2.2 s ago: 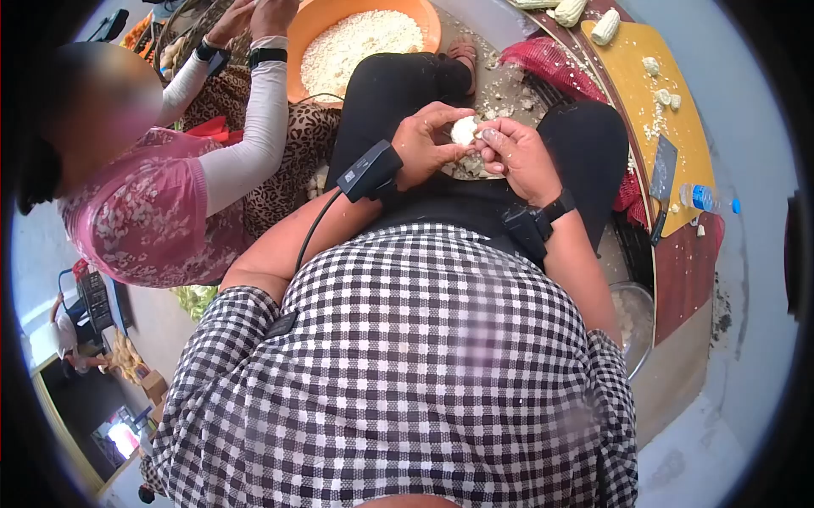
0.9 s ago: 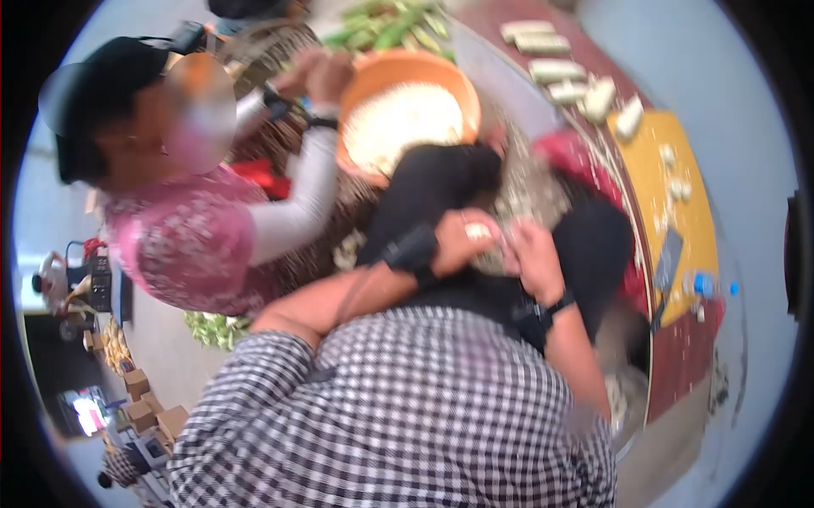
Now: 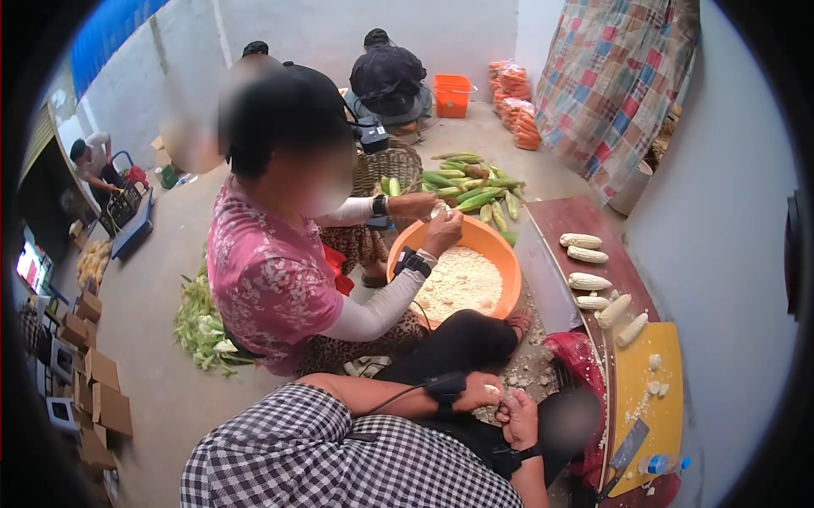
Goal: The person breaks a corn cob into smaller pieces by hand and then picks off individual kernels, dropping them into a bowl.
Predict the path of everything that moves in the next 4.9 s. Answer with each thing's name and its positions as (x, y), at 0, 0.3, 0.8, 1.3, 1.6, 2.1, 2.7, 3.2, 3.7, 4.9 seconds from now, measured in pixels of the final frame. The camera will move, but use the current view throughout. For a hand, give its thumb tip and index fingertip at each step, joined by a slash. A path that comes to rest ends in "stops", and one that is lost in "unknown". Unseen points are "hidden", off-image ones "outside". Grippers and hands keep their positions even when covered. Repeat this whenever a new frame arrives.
white corn cob piece: (491, 390) (494, 388) (501, 393) (501, 385) (488, 376) (500, 386) (500, 389) (498, 394) (491, 383) (512, 395)
left hand: (500, 399)/(500, 396) (496, 404)/(499, 398) (509, 396)/(511, 393) (511, 394)/(511, 392) (497, 385)/(497, 385) (515, 396)/(518, 393) (511, 400)/(512, 398) (507, 403)/(507, 399) (499, 395)/(500, 393) (506, 409)/(521, 387)
right hand: (507, 396)/(507, 396) (510, 398)/(509, 400) (517, 395)/(515, 397) (516, 393)/(514, 392) (520, 401)/(519, 401) (529, 398)/(527, 395) (522, 398)/(520, 395) (513, 402)/(512, 400) (523, 401)/(522, 399) (524, 396)/(518, 395)

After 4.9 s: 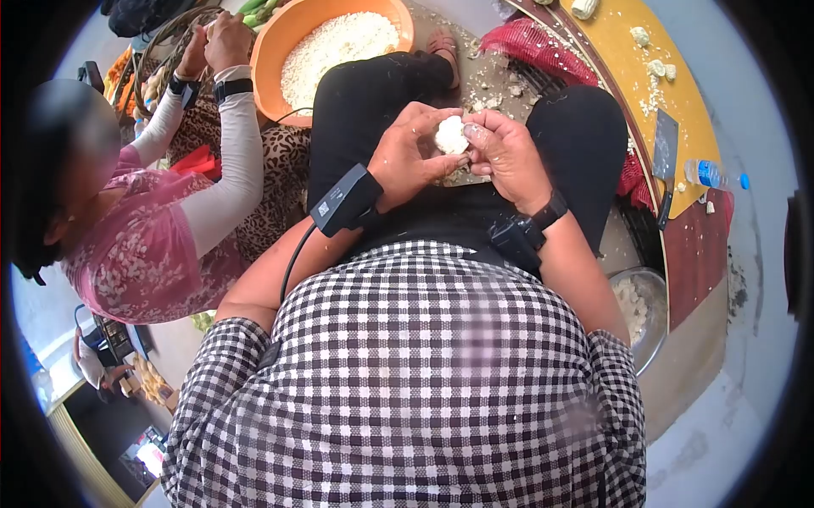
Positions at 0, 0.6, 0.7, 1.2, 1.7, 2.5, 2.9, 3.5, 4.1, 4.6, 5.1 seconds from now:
white corn cob piece: (452, 135) (448, 134) (446, 134) (448, 136) (451, 136) (429, 138) (429, 142) (431, 143) (436, 144) (444, 145) (450, 144)
left hand: (458, 159)/(460, 115) (450, 158)/(456, 117) (450, 158)/(456, 118) (448, 160)/(458, 120) (455, 160)/(463, 123) (455, 159)/(456, 136) (457, 151)/(456, 149) (457, 151)/(456, 153) (458, 148)/(458, 140) (458, 173)/(465, 122) (459, 167)/(450, 135)
right hand: (469, 126)/(463, 129) (471, 126)/(462, 133) (472, 126)/(461, 133) (474, 130)/(464, 131) (482, 132)/(470, 133) (479, 138)/(474, 141) (470, 140)/(466, 144) (465, 150)/(464, 151) (481, 141)/(474, 139) (471, 135)/(466, 143) (470, 135)/(463, 139)

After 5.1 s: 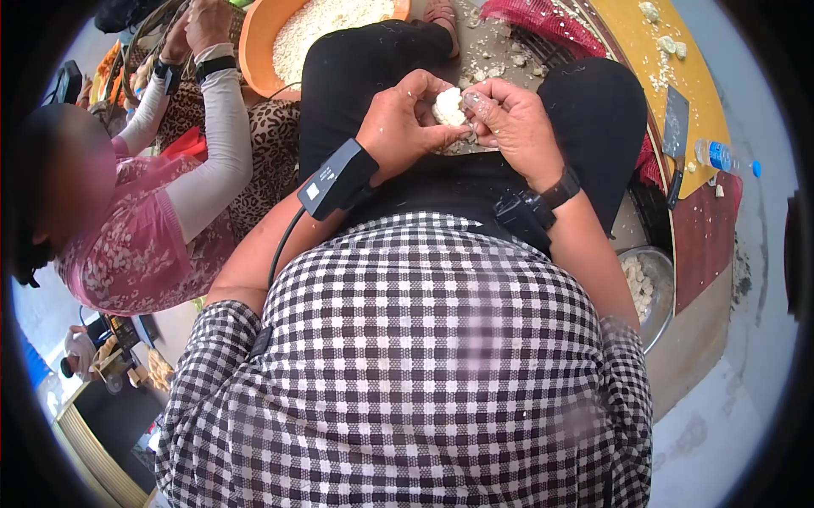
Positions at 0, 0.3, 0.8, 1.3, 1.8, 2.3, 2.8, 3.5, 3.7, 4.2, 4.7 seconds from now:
white corn cob piece: (449, 107) (452, 110) (412, 89) (419, 105) (421, 110) (424, 108) (414, 99) (450, 107) (451, 108) (438, 105) (424, 95)
left hand: (460, 132)/(449, 98) (461, 134)/(452, 101) (428, 103)/(421, 77) (452, 118)/(452, 93) (451, 118)/(451, 115) (451, 110)/(450, 109) (442, 115)/(450, 96) (459, 134)/(461, 84) (455, 136)/(459, 92) (447, 131)/(449, 88) (432, 111)/(434, 77)
right hand: (471, 97)/(464, 101) (471, 102)/(467, 105) (487, 114)/(477, 114) (479, 104)/(467, 102) (466, 111)/(460, 109) (479, 102)/(464, 101) (493, 98)/(480, 101) (477, 91)/(473, 103) (477, 92)/(476, 103) (462, 90)/(456, 97) (466, 77)/(455, 77)

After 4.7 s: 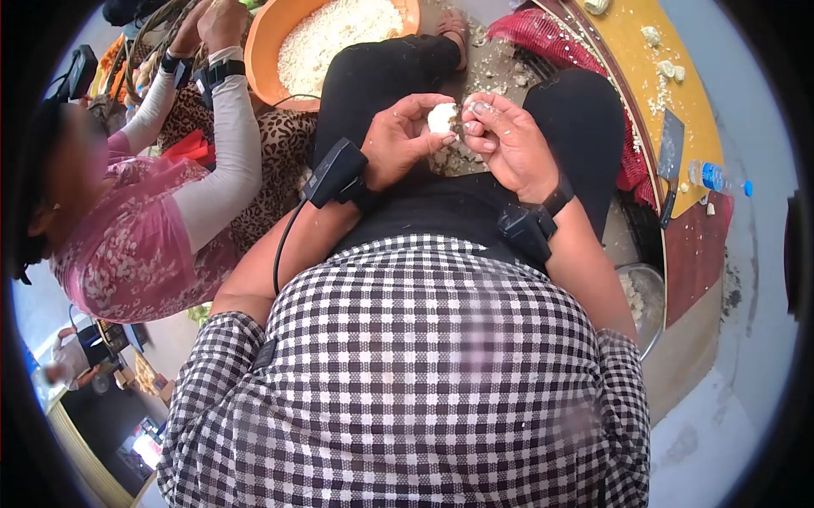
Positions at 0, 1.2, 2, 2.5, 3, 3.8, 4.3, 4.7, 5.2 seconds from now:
left hand: (448, 137)/(451, 102) (441, 145)/(443, 109) (442, 149)/(450, 114) (449, 130)/(453, 110) (454, 130)/(458, 126) (454, 124)/(457, 118) (460, 121)/(459, 125) (459, 118)/(461, 114) (459, 120)/(462, 121)
right hand: (483, 105)/(473, 104) (452, 112)/(452, 118) (466, 117)/(461, 120) (468, 117)/(464, 121) (472, 121)/(466, 123) (471, 128)/(466, 125) (472, 134)/(475, 134) (474, 122)/(472, 125) (470, 131)/(472, 136)

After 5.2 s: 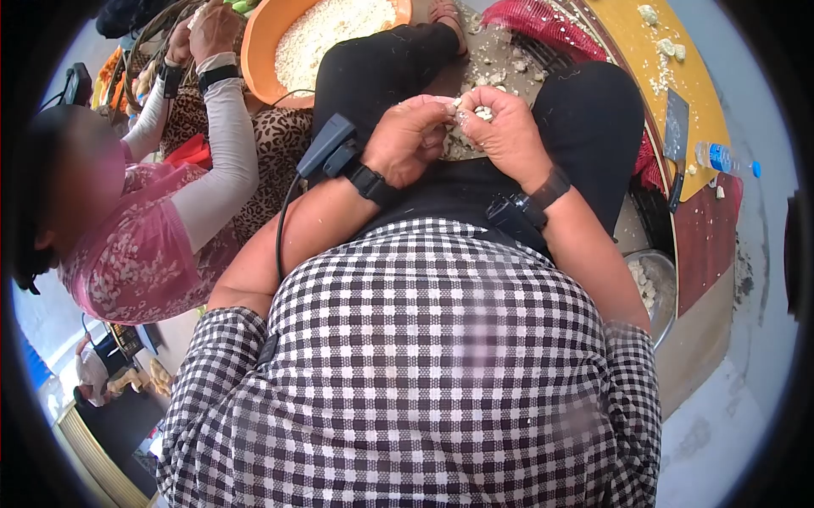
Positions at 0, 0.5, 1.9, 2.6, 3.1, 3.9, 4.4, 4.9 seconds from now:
white corn cob piece: hidden hidden (422, 110) (432, 115) (438, 119) (444, 112) hidden hidden
left hand: (447, 106)/(451, 107) (454, 97)/(454, 99) (450, 105)/(448, 107) (460, 119)/(457, 121) (465, 123)/(461, 120) (473, 117)/(467, 113) (458, 103)/(461, 111) (455, 112)/(453, 117)
right hand: (459, 116)/(462, 121) (467, 106)/(467, 113) (464, 108)/(462, 102) (466, 122)/(471, 119) (474, 112)/(474, 112) (472, 114)/(476, 107) (468, 115)/(470, 111) (471, 121)/(470, 114)

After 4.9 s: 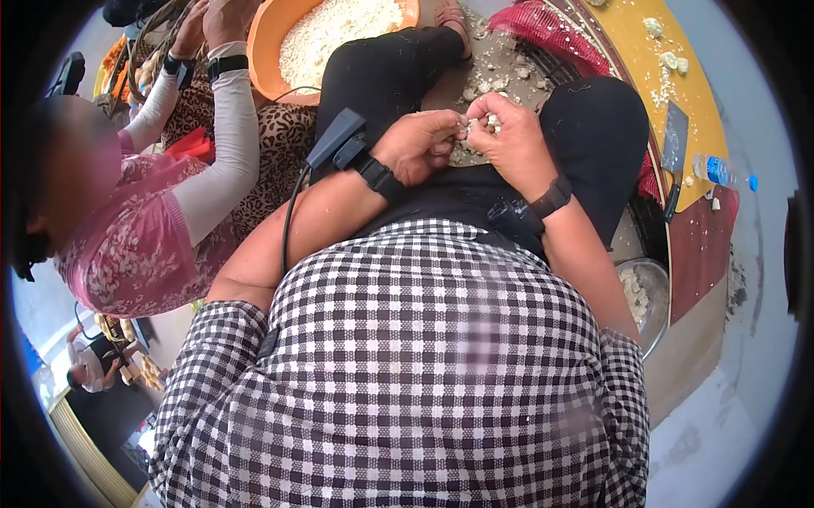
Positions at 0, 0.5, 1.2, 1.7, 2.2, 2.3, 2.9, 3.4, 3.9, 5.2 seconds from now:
white corn cob piece: hidden hidden (444, 114) (462, 112) (460, 108) (459, 109) (465, 101) (469, 109) (471, 112) (466, 119)
left hand: (461, 118)/(459, 123) (469, 130)/(462, 132) (447, 102)/(464, 98) (466, 136)/(473, 93) (473, 128)/(463, 91) (472, 128)/(462, 91) (459, 110)/(471, 89) (463, 112)/(470, 97) (461, 111)/(472, 101) (446, 105)/(476, 105)
right hand: (476, 128)/(475, 121) (476, 138)/(478, 134) (495, 93)/(489, 101) (488, 100)/(482, 104) (479, 104)/(474, 112) (476, 109)/(473, 115) (486, 109)/(483, 102) (490, 105)/(483, 107) (489, 102)/(482, 107) (480, 114)/(479, 113)

